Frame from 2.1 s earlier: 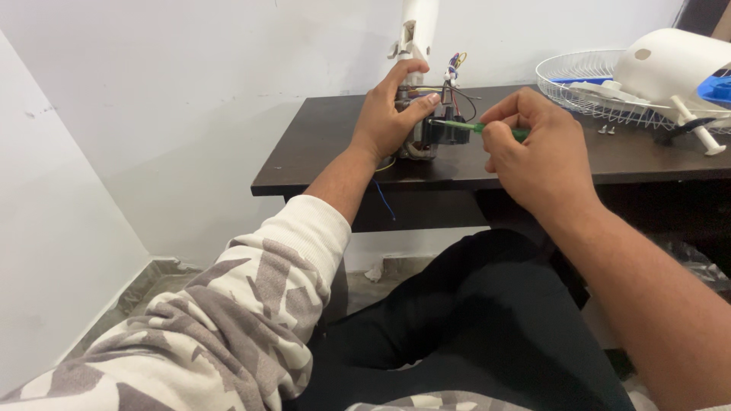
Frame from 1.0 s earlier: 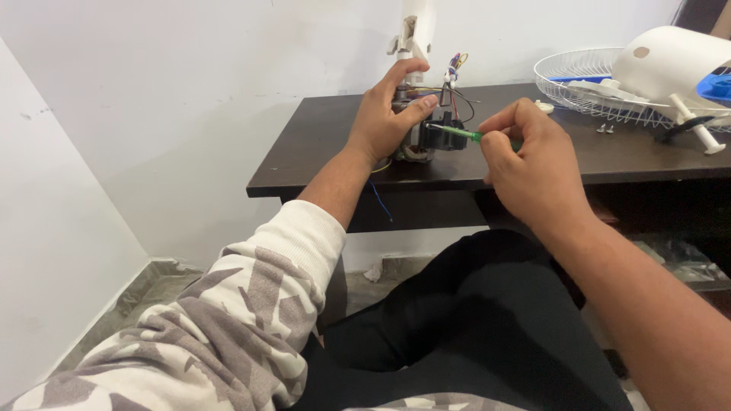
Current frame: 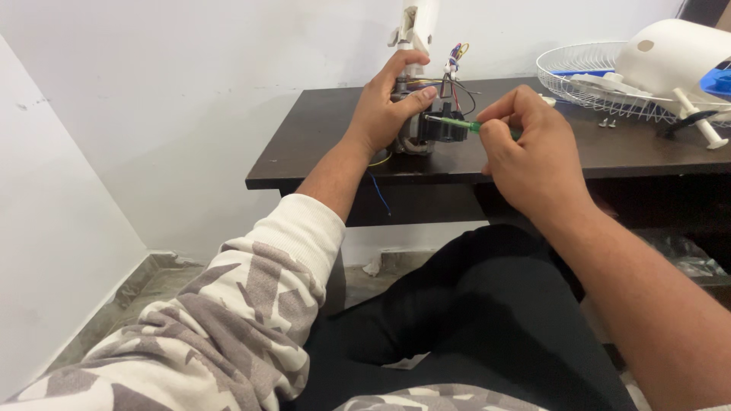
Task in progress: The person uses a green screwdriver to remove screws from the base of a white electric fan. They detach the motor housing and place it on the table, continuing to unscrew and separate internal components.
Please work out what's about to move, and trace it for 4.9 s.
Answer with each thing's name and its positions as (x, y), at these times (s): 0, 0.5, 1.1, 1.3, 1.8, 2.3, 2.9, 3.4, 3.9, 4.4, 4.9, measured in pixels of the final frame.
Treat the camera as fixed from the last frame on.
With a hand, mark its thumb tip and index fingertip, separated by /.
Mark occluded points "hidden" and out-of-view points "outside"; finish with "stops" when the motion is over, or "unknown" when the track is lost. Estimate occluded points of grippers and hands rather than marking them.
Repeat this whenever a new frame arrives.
green screwdriver: (475, 127) (472, 123) (472, 129) (470, 132) (476, 131) (461, 144) (440, 133) (447, 131) (465, 135) (463, 131) (450, 128)
left hand: (432, 96)/(427, 66) (431, 97)/(428, 66) (435, 97)/(429, 66) (435, 99)/(433, 66) (439, 94)/(439, 54) (434, 93)/(397, 40) (426, 82)/(403, 54) (426, 83)/(399, 54) (427, 84)/(398, 49) (436, 88)/(400, 50) (432, 93)/(385, 54)
right hand: (492, 124)/(487, 125) (475, 124)/(484, 118) (479, 133)/(486, 129) (478, 136)/(483, 130) (477, 137)/(466, 128) (467, 133)/(451, 157) (452, 128)/(451, 158) (464, 122)/(474, 129) (456, 143)/(461, 135) (455, 132)/(464, 123) (460, 121)/(470, 130)

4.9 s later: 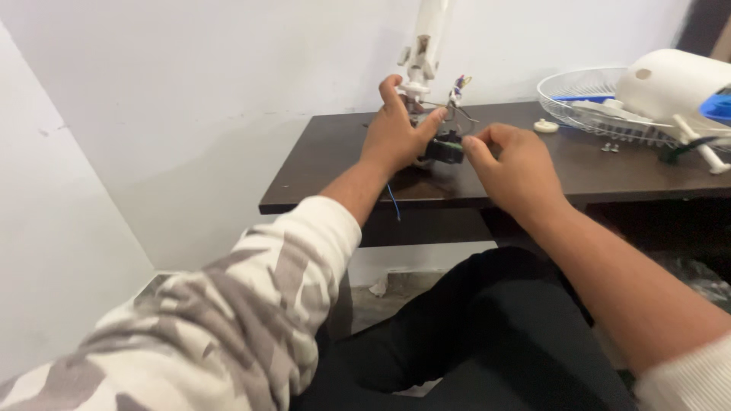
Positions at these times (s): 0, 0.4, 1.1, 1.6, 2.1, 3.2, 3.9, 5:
green screwdriver: (457, 146) (465, 143) (471, 139) (472, 138) (467, 140) (482, 136) stops
left hand: (440, 113)/(394, 76) (443, 115)/(394, 78) (442, 116)/(390, 78) (440, 112)/(390, 80) (442, 114)/(392, 80) (445, 117)/(396, 77) (441, 153)/(435, 92) (432, 154)/(430, 92)
right hand: (467, 140)/(476, 148) (466, 149)/(468, 146) (462, 139)/(469, 140) (465, 138)/(467, 139) (467, 141)/(463, 141) (478, 130)/(475, 135) (481, 126)/(478, 130) (472, 136)/(472, 138)

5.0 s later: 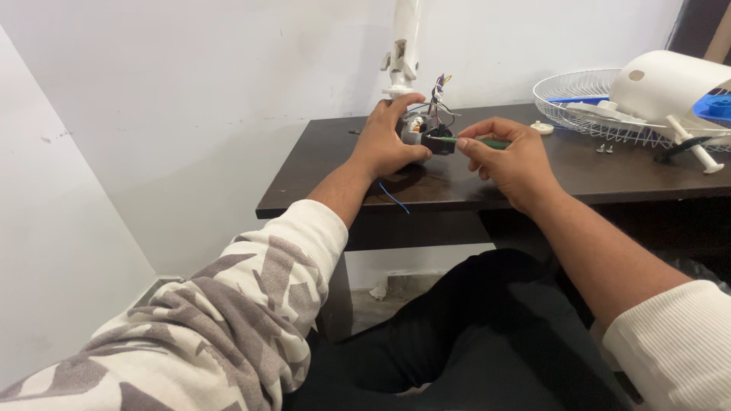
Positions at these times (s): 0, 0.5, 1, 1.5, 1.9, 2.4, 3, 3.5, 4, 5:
green screwdriver: (471, 142) (469, 142) (467, 141) (482, 130) (437, 169) stops
left hand: (425, 159)/(421, 99) (425, 160)/(426, 95) (425, 158)/(430, 96) (425, 158)/(429, 100) (426, 159)/(430, 89) (427, 154)/(426, 82) (427, 159)/(428, 99) (417, 156)/(418, 104) (407, 155)/(414, 104) (402, 158)/(398, 99)
right hand: (463, 141)/(463, 144) (466, 140)/(467, 141) (473, 131)/(469, 137) (498, 115)/(502, 139) (452, 143)/(458, 135) (433, 145)/(440, 140) (491, 129)/(498, 133) (622, 137)/(629, 140) (603, 152)/(621, 155) (432, 145)/(444, 150)

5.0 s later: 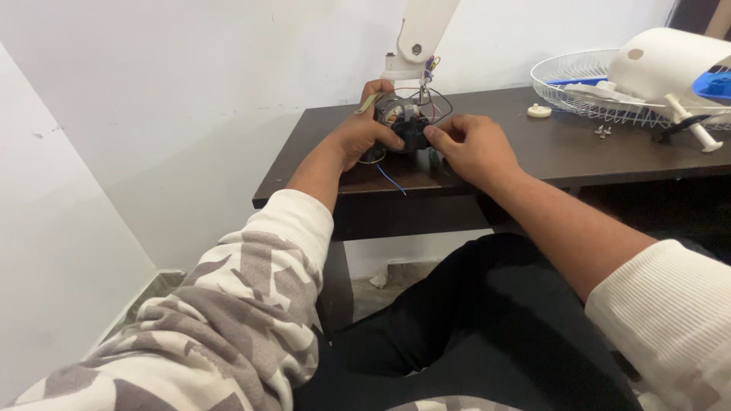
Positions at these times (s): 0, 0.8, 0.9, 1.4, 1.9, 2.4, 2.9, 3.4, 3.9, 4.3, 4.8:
green screwdriver: (434, 158) (434, 158) (434, 158) (456, 137) (462, 132) (461, 131) (459, 129) (457, 131) (456, 136) stops
left hand: (399, 146)/(394, 86) (415, 136)/(384, 86) (411, 134)/(377, 88) (411, 136)/(382, 98) (411, 141)/(376, 100) (414, 134)/(371, 105) (413, 136)/(373, 108) (415, 137)/(373, 107) (419, 141)/(371, 106) (420, 142)/(370, 107) (417, 139)/(364, 106)
right hand: (430, 132)/(442, 137) (429, 162)/(443, 142) (436, 159)/(447, 141) (460, 115)/(467, 144) (454, 126)/(455, 137) (466, 125)/(451, 136) (466, 129)/(451, 136) (463, 131)/(451, 140) (447, 142)/(452, 140) (446, 145)/(450, 141) (440, 143)/(445, 137)

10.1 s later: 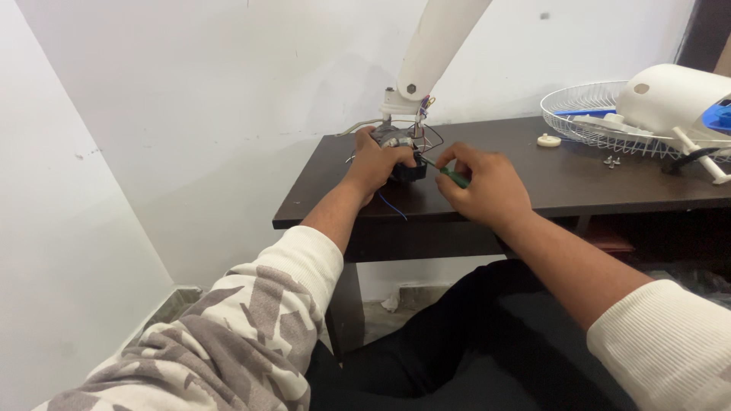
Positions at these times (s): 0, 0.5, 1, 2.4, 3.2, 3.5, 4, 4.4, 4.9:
green screwdriver: (449, 174) (449, 172) (450, 172) (438, 186) (438, 186) (438, 186) (438, 186) (438, 186) hidden
fan motor with white stand: (397, 148) (397, 148) (397, 148) (397, 149) (399, 148) (399, 147) (400, 147) (403, 148) (414, 146)
left hand: (412, 159)/(373, 130) (412, 158)/(374, 130) (412, 159)/(370, 131) (412, 159)/(375, 130) (416, 160)/(375, 129) (416, 159)/(376, 130) (416, 161)/(374, 130) (419, 164)/(382, 123) (420, 168)/(395, 118)
right hand: (439, 177)/(445, 164) (438, 176)/(445, 162) (443, 181)/(440, 169) (446, 147)/(443, 155) (434, 142)/(429, 150) (435, 143)/(430, 150) (434, 141)/(429, 148) (430, 150)/(434, 164) (428, 157)/(433, 158)

